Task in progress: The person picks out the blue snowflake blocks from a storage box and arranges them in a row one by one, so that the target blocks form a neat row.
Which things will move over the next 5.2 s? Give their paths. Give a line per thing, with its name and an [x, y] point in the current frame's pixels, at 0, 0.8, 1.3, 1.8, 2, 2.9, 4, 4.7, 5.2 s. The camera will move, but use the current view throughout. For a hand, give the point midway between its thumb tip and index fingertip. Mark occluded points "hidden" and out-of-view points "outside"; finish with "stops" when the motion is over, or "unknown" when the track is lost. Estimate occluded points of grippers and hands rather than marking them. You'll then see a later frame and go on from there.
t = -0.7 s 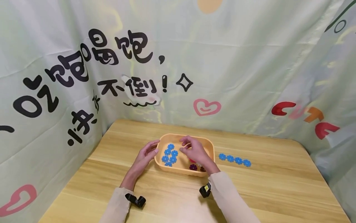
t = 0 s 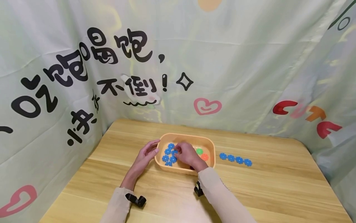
blue snowflake block: [175, 152] [175, 152] [179, 145] [183, 145] [186, 146] [205, 150] [250, 153] [260, 158] [258, 163]
right hand: [177, 153] [179, 151] [181, 145] [185, 146] [188, 147] [207, 152] [253, 153] [263, 159] [263, 164]

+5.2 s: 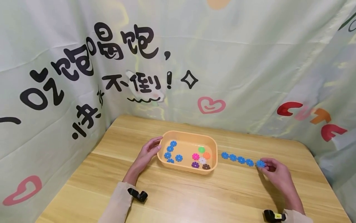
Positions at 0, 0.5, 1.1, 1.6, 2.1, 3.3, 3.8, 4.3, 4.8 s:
blue snowflake block: [179, 158] [179, 158] [179, 158] [179, 158] [179, 158] [179, 158] [178, 158] [183, 152] [198, 149]
right hand: [265, 165] [263, 166] [263, 165] [262, 157] [245, 155] [181, 156] [182, 159] [185, 152] [200, 148]

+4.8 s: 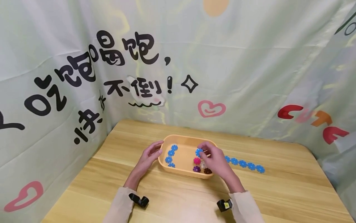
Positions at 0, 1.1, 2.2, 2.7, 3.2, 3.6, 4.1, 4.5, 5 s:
blue snowflake block: [199, 152] [231, 155] [266, 161] [271, 168] stops
right hand: [201, 151] [233, 156] [269, 161] [275, 170] [275, 171] [275, 170] [269, 159] [255, 157] [234, 157]

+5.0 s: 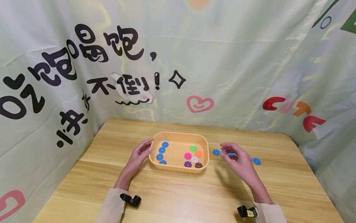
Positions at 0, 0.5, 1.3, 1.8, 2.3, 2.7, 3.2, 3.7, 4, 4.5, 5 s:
blue snowflake block: [163, 162] [163, 162] [163, 162] [163, 162] [162, 161] [167, 158] [169, 156] [174, 149] [180, 147] [192, 148] [204, 148]
right hand: [224, 150] [203, 148] [174, 153] [167, 159] [166, 161] [169, 159] [171, 155] [176, 148] [181, 148] [194, 149] [207, 149]

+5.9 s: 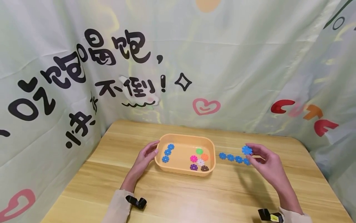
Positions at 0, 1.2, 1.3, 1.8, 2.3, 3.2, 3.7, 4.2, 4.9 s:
blue snowflake block: [247, 151] [276, 163] [275, 164] [275, 167] stops
right hand: [250, 151] [279, 164] [280, 166] [280, 167] [279, 167] [260, 153] [238, 148] [214, 148] [181, 151]

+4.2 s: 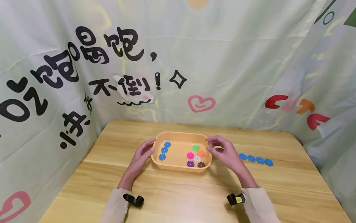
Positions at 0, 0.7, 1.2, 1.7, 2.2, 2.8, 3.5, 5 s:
blue snowflake block: [162, 157] [162, 157] [162, 157] [162, 157] [164, 155] [172, 147] [179, 147] [228, 149]
right hand: [210, 145] [178, 149] [166, 154] [164, 157] [166, 156] [174, 147] [180, 149] [230, 149]

